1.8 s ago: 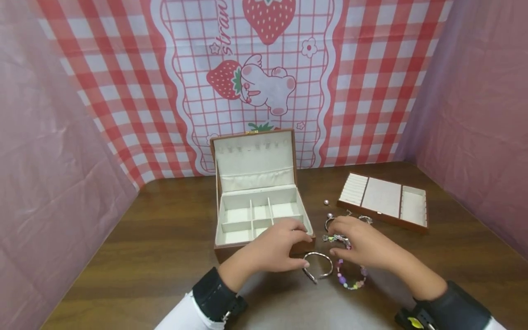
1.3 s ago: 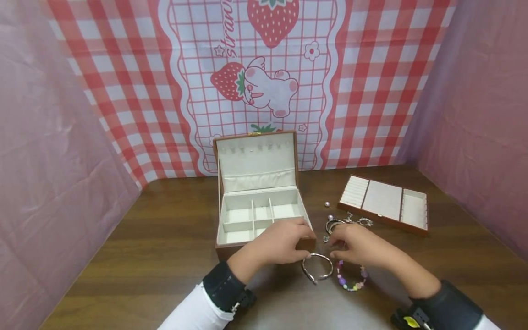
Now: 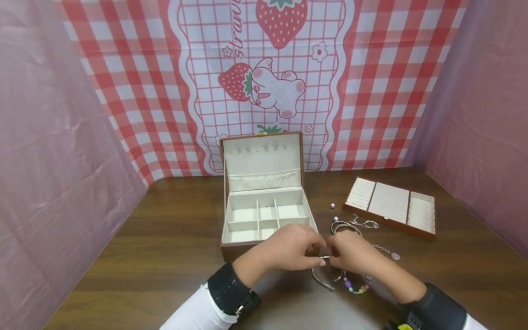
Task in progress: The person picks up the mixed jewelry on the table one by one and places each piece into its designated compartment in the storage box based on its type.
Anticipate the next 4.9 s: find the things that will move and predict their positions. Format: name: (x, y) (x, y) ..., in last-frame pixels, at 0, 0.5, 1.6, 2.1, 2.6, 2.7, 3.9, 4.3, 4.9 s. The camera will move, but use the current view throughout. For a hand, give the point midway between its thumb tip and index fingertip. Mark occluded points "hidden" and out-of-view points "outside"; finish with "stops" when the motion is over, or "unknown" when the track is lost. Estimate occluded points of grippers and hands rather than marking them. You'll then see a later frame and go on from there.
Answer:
thin silver bangle: (327, 272) (326, 270) (312, 218) (306, 207) (297, 197) (295, 195) (257, 177) (253, 183) (247, 196)
left hand: (328, 254) (326, 241) (303, 194) (300, 196) (291, 188) (288, 186) (255, 169) (252, 176) (251, 186)
right hand: (337, 257) (337, 251) (325, 206) (319, 197) (319, 188) (319, 187) (312, 193) (310, 199) (310, 200)

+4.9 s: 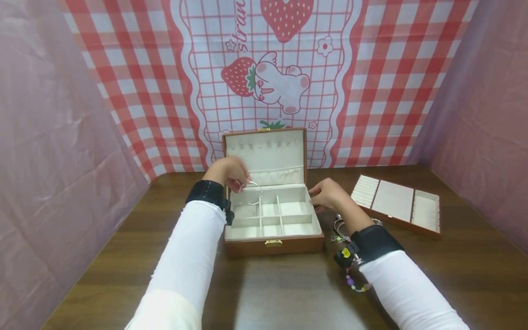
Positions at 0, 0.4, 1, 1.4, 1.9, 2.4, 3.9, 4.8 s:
thin silver bangle: (250, 193) (246, 203) (248, 207) (248, 209) (245, 214) stops
left hand: (254, 183) (251, 193) (251, 198) (252, 198) (264, 190) (266, 185) (277, 201) (293, 209)
right hand: (313, 197) (313, 198) (314, 197) (313, 198) (313, 198) (314, 200) (333, 207) (351, 210)

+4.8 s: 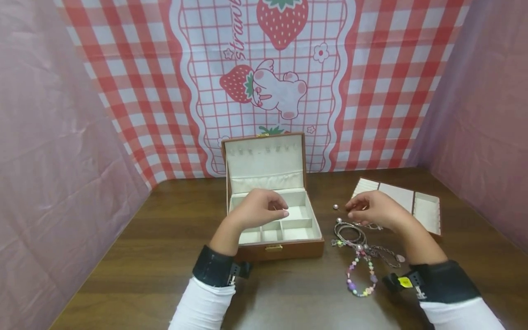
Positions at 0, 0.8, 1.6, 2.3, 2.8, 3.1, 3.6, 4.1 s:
double silver bangle with bells: (349, 233) (349, 233) (350, 232) (350, 223) (338, 218) (330, 216) (317, 216) (308, 210)
left hand: (291, 213) (306, 222) (306, 223) (305, 222) (302, 218) (305, 202) (314, 216) (305, 203)
right hand: (350, 213) (365, 231) (366, 227) (362, 213) (350, 207) (345, 205) (332, 206) (326, 204)

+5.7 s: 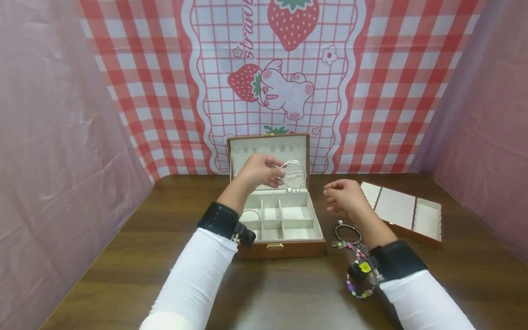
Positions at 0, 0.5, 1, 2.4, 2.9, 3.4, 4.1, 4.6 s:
double silver bangle with bells: (293, 175) (290, 180) (292, 187) (297, 210) (298, 211) stops
left hand: (290, 170) (288, 176) (290, 181) (302, 201) (301, 203) (300, 202) (301, 198) (302, 195)
right hand: (328, 190) (322, 191) (314, 199) stops

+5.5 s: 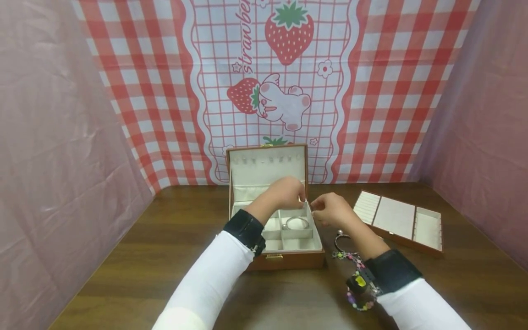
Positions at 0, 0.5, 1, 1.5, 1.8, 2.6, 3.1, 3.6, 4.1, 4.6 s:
colorful beaded necklace: (357, 278) (357, 278) (357, 278) (357, 278) (357, 278) (357, 278) (360, 290) (361, 293) (346, 283) (336, 275)
left hand: (307, 203) (304, 211) (296, 220) (296, 231) (297, 234) (306, 245) (308, 252) (313, 255) (313, 249) (313, 244)
right hand: (318, 209) (321, 218) (326, 233) (332, 233) (336, 233) (350, 261) (355, 278) (353, 282) (345, 271) (341, 257)

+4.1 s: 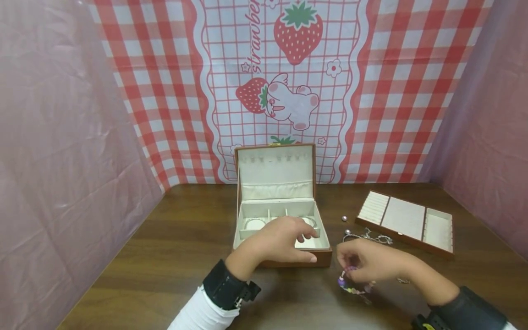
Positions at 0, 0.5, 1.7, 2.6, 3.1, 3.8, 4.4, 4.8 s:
colorful beaded necklace: (356, 278) (352, 269) (347, 223) (320, 220) (296, 229) (279, 214) (271, 218) (299, 216)
left hand: (321, 247) (321, 242) (322, 235) (310, 212) (298, 199) (276, 178) (271, 177) (294, 211)
right hand: (353, 270) (348, 256) (349, 199) (327, 192) (309, 222) (291, 254) (304, 229) (313, 196)

